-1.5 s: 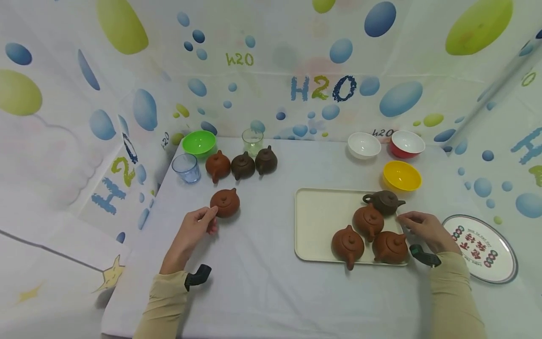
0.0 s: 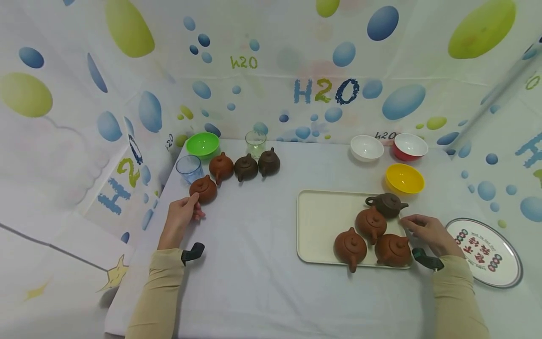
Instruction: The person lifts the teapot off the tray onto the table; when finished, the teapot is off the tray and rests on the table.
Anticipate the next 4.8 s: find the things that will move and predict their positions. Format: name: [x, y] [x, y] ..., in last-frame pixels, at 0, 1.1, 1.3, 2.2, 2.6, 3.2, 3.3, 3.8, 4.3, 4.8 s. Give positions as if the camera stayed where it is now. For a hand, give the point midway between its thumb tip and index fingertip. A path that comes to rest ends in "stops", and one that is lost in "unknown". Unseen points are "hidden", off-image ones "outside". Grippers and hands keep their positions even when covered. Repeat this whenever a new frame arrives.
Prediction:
left hand: [193, 199] [186, 208] [192, 217] [275, 243] [331, 272] [355, 271] [357, 272] [345, 266] stops

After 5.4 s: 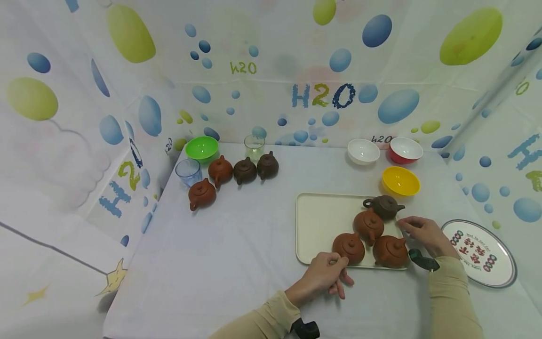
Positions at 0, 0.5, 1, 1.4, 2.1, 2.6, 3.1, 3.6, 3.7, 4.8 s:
reddish-brown clay teapot: [348, 249] [360, 246] [356, 245] [329, 239] [271, 233] [250, 225] [230, 210] [226, 197] stops
left hand: [341, 268] [347, 265] [340, 262] [312, 252] [252, 247] [232, 240] [217, 223] [214, 206] stops

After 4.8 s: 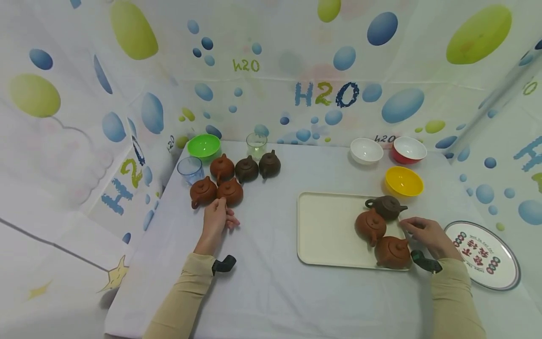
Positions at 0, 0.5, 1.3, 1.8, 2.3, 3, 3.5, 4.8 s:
left hand: [219, 203] [220, 204] [210, 205] [269, 234] [337, 248] [373, 245] [360, 235] [359, 235]

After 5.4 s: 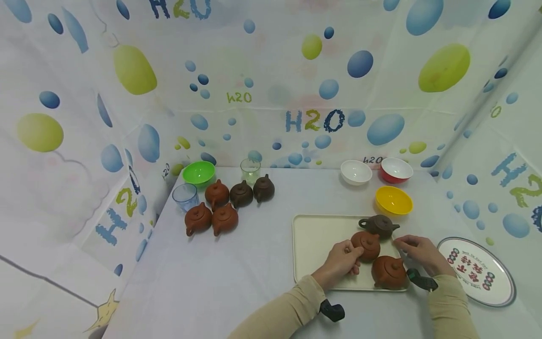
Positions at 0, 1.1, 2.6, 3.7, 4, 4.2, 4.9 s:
reddish-brown clay teapot: [365, 246] [328, 263] [254, 219] [256, 216] stops
left hand: [352, 252] [312, 272] [245, 229] [247, 224] [247, 224] [248, 224] [241, 232]

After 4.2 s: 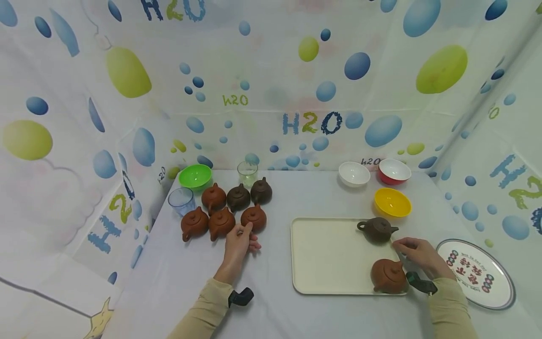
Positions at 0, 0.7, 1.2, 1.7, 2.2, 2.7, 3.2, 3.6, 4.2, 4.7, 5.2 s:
reddish-brown clay teapot: [388, 276] [388, 276] [388, 276] [388, 276] [388, 276] [390, 275] [389, 275] [386, 275] [381, 269] [380, 270] [348, 288]
left hand: [245, 228] [238, 237] [271, 256] [349, 296] [377, 286] [381, 289] [379, 288] [375, 288] [369, 283] [366, 285] [332, 305]

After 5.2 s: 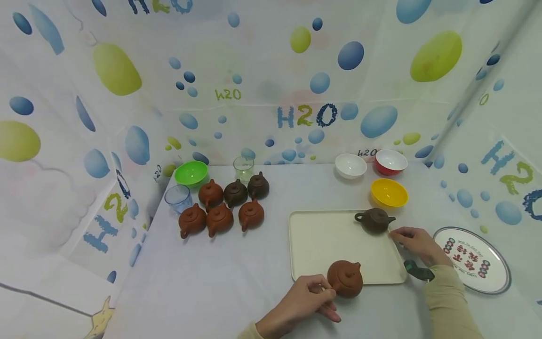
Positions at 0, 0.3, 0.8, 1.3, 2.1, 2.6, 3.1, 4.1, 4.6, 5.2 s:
reddish-brown clay teapot: [346, 279] [323, 271] [255, 264] [197, 258] [190, 251] stops
left hand: [330, 296] [306, 291] [242, 283] [185, 276] [177, 265] [166, 273] [218, 268] [315, 247] [355, 216] [357, 218]

